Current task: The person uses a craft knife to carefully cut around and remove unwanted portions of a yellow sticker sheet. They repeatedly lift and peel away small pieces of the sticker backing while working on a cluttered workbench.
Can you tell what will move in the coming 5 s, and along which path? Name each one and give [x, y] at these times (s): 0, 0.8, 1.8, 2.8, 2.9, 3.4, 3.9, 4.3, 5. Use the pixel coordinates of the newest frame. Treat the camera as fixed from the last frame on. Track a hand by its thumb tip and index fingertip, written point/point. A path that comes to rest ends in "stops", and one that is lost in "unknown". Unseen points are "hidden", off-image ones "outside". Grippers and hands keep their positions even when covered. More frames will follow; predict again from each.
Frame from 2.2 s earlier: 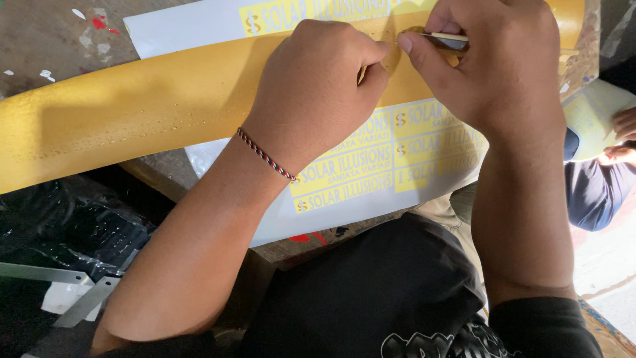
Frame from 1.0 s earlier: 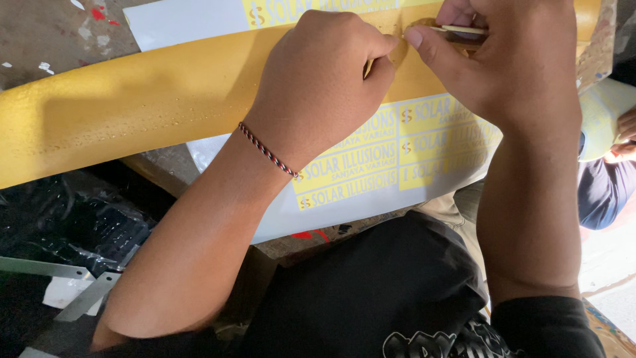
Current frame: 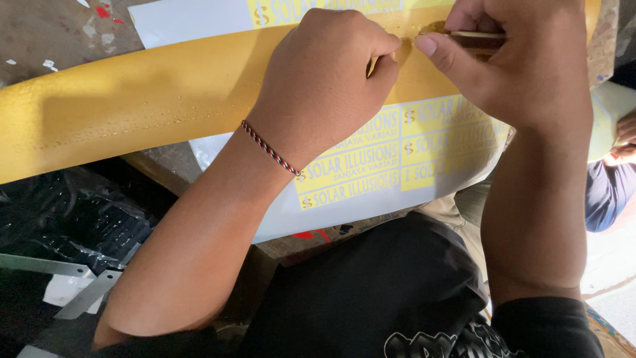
craft knife: [471, 38] [492, 129] [466, 180] [467, 150] [462, 148] [464, 148] [461, 147] [456, 144] [447, 127]
left hand: [387, 57]/[369, 77] [413, 62]/[407, 57] [422, 75]/[407, 80] [413, 140]/[388, 129] [406, 136]/[376, 132] [397, 142]/[372, 133] [398, 144]/[379, 130] stops
right hand: [434, 45]/[468, 43] [452, 129]/[475, 127] [464, 162]/[458, 190] [452, 148]/[461, 142] [443, 145]/[454, 140] [438, 148]/[451, 140] [436, 146]/[449, 137] [435, 148]/[451, 138] [443, 147]/[446, 138]

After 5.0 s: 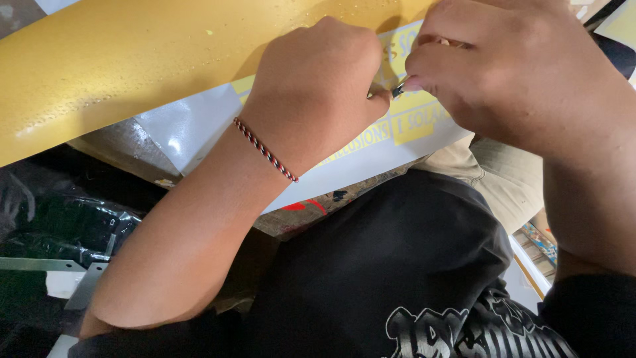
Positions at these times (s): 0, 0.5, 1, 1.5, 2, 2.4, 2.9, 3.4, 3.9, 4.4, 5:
craft knife: [429, 62] [430, 58] [433, 55] [445, 49] [460, 69] [501, 90] [503, 94] [459, 118] [429, 139] [436, 168] [491, 195]
left hand: [377, 98]/[352, 81] [383, 98]/[361, 81] [395, 90]/[369, 76] [387, 93]/[362, 89] [384, 95]/[355, 89] [383, 96]/[353, 100] [385, 92]/[349, 95] [368, 87]/[340, 98] [363, 78]/[337, 96] [362, 78]/[332, 101] [395, 50]/[356, 89]
right hand: [428, 88]/[428, 76] [438, 76]/[415, 69] [443, 76]/[418, 66] [439, 69]/[423, 62] [463, 71]/[469, 72] [497, 106]/[508, 96] [494, 101]/[501, 90] [444, 118]/[458, 113] [408, 140]/[407, 101] [408, 143]/[409, 99] [471, 198]/[478, 191]

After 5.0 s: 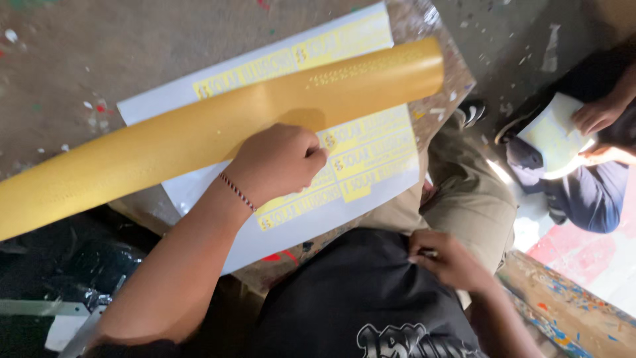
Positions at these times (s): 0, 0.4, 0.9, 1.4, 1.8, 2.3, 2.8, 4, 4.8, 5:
craft knife: [427, 254] [418, 211] [410, 187] [406, 168] [409, 165] [412, 169] [436, 170] [324, 83] stops
left hand: [321, 155]/[303, 177] [308, 146]/[292, 165] [306, 141]/[291, 161] [304, 145]/[290, 167] [307, 147]/[293, 169] [305, 151]/[295, 171] [304, 146]/[291, 160] [279, 113]/[292, 96] stops
right hand: [413, 258]/[417, 252] [402, 206]/[406, 208] [404, 165]/[400, 173] [398, 165]/[391, 168] [401, 164]/[393, 167] [406, 163]/[398, 166] [452, 139]/[448, 140] [304, 84]/[323, 76] stops

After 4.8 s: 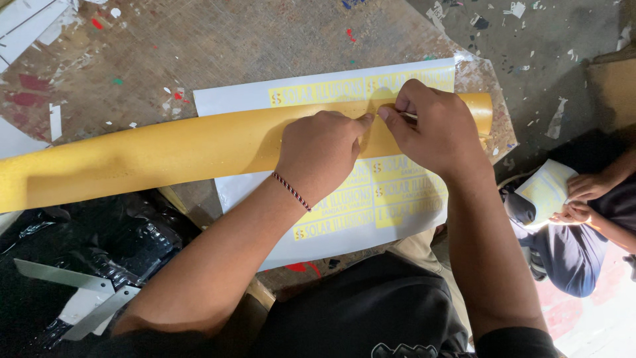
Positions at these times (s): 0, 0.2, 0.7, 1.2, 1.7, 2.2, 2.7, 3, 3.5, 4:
craft knife: [407, 116] [405, 116] [404, 116] [405, 114] [404, 115] [409, 116] [405, 117] [402, 118] [404, 119] [433, 154]
right hand: [383, 111]/[404, 109] [382, 112]/[404, 110] [381, 112]/[403, 108] [382, 112]/[403, 108] [380, 113]/[401, 109] [383, 113]/[403, 109] [383, 115]/[403, 111] [381, 117]/[402, 111] [380, 118]/[403, 112] [403, 154]/[427, 155]

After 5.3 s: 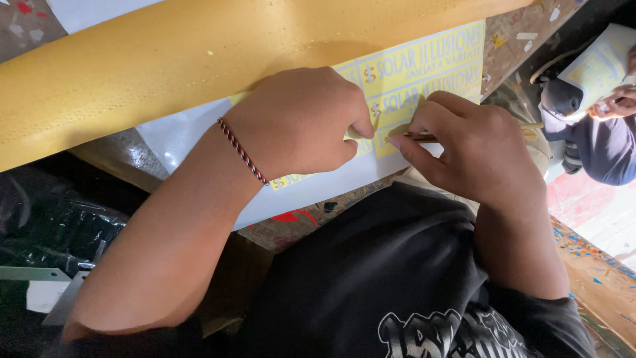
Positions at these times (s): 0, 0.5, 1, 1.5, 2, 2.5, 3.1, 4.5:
craft knife: [423, 137] [420, 137] [423, 142] [421, 142] [420, 142] [417, 141] [412, 140] [414, 179]
left hand: [340, 146]/[362, 133] [339, 145]/[362, 133] [337, 144]/[360, 135] [340, 150]/[361, 141] [337, 148]/[361, 139] [348, 147]/[359, 139] [376, 131]/[363, 109] [373, 131]/[359, 97]
right hand: [397, 139]/[424, 134] [394, 137]/[418, 131] [397, 139]/[424, 142] [394, 136]/[419, 141] [391, 137]/[420, 139] [389, 138]/[416, 139] [390, 136]/[413, 139] [394, 176]/[384, 137]

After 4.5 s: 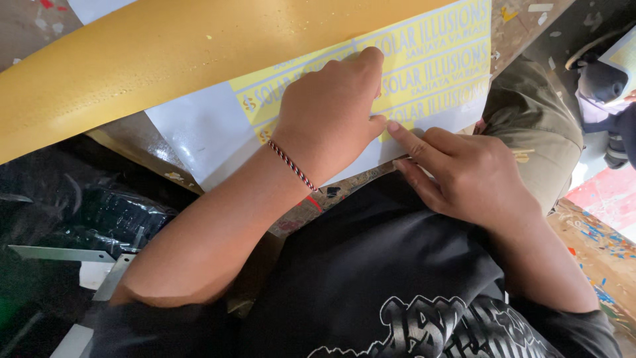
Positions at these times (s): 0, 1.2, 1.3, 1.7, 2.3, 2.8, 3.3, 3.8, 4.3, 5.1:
craft knife: [422, 167] [411, 162] [411, 165] [434, 163] [559, 8] outside outside stops
left hand: [381, 120]/[368, 86] [376, 118]/[366, 95] [374, 107]/[368, 95] [397, 102]/[372, 99] [410, 112]/[421, 22] [388, 111]/[386, 11] stops
right hand: [403, 164]/[392, 126] [410, 164]/[394, 130] [407, 167]/[393, 131] [422, 164]/[412, 128] outside outside outside stops

